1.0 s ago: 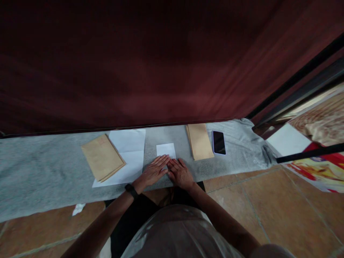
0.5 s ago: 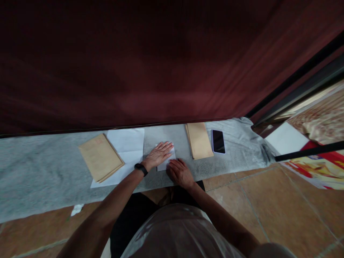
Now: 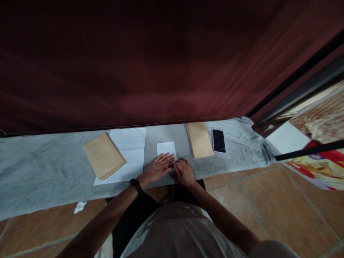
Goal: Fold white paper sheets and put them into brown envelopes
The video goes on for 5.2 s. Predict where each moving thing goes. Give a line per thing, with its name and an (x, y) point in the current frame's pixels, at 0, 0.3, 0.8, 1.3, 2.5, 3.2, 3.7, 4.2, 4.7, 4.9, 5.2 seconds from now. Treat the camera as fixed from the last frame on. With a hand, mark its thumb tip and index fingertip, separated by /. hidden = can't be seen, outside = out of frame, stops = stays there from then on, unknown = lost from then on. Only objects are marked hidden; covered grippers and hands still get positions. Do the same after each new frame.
folded white paper: (167, 153) (167, 152) (167, 153) (166, 155) (167, 154) (173, 155) (167, 158) (171, 162) (169, 161) stops
left hand: (171, 170)/(175, 160) (168, 173)/(173, 162) (165, 172)/(171, 164) (157, 176)/(163, 166) unknown
right hand: (175, 167)/(172, 167) (174, 168)/(171, 167) (172, 171)/(168, 166) (175, 172)/(170, 166) (175, 170)/(171, 164) (175, 158)/(175, 158) (175, 159)/(176, 159) (182, 161)/(183, 159) (181, 158)/(181, 156) stops

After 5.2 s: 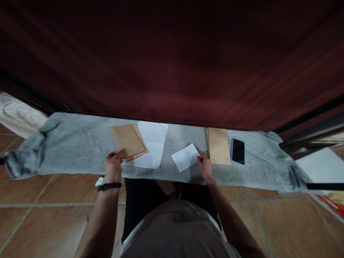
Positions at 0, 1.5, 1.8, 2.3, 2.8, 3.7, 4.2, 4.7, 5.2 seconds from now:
right hand: (198, 157)/(197, 154) (202, 163)/(202, 162) (203, 166)/(204, 160) (190, 173)/(193, 161) (197, 174)/(200, 163) (192, 161)/(195, 151) (188, 176)/(187, 165) (196, 177)/(195, 166) (193, 168)/(192, 159)

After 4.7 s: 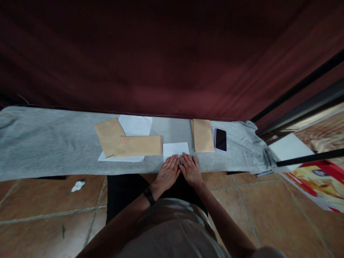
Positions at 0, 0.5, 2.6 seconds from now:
left hand: (178, 169)/(179, 159) (178, 161)/(177, 150) (149, 159)/(151, 136)
right hand: (181, 166)/(181, 157) (179, 158)/(177, 150) (156, 143)/(156, 142)

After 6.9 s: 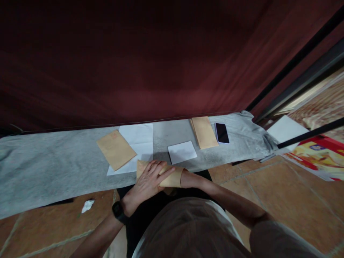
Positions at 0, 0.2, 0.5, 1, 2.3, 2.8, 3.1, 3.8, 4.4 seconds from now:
brown envelope: (160, 174) (155, 172) (145, 168) (142, 166) (142, 167) (142, 165) (142, 166) (143, 165) (145, 164)
left hand: (163, 183)/(174, 168) (160, 179)/(169, 164) (152, 173)/(152, 153) (151, 172)/(150, 151) (153, 173)/(151, 153) stops

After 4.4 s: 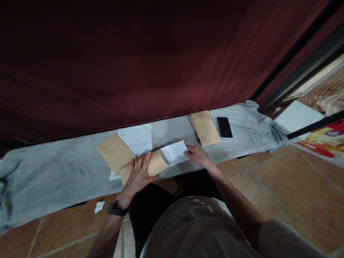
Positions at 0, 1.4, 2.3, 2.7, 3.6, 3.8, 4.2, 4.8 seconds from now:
brown envelope: (144, 167) (156, 167) (171, 142) stops
left hand: (155, 174)/(150, 153) (165, 175)/(164, 153) (168, 160)/(163, 155) (177, 159)/(173, 157) (166, 156)/(163, 150) (172, 137)/(172, 130) (176, 133)/(177, 126) (178, 150)/(179, 141)
right hand: (186, 154)/(185, 157) (178, 162)/(177, 162) (183, 155)/(183, 153) (184, 156)/(184, 154) (186, 158)/(180, 154) stops

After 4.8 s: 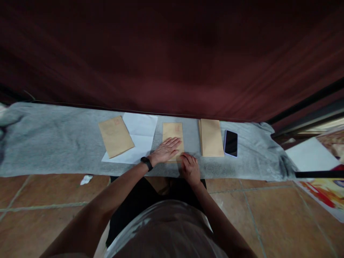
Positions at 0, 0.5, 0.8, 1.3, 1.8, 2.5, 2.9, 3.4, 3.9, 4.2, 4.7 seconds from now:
left hand: (178, 152)/(182, 144) (169, 163)/(172, 155) (166, 161)/(169, 156) (163, 162)/(168, 155) (177, 143)/(178, 134) (180, 147)/(184, 139) (178, 163)/(183, 152) (173, 177)/(177, 161) stops
right hand: (184, 163)/(179, 157) (184, 163)/(179, 158) (184, 164)/(180, 158) (184, 163)/(180, 158) (184, 163)/(179, 158) (184, 164)/(179, 157) (183, 164)/(179, 158) (180, 162)/(175, 156) (171, 147)/(165, 141) (167, 136)/(163, 131) (173, 152)/(166, 145)

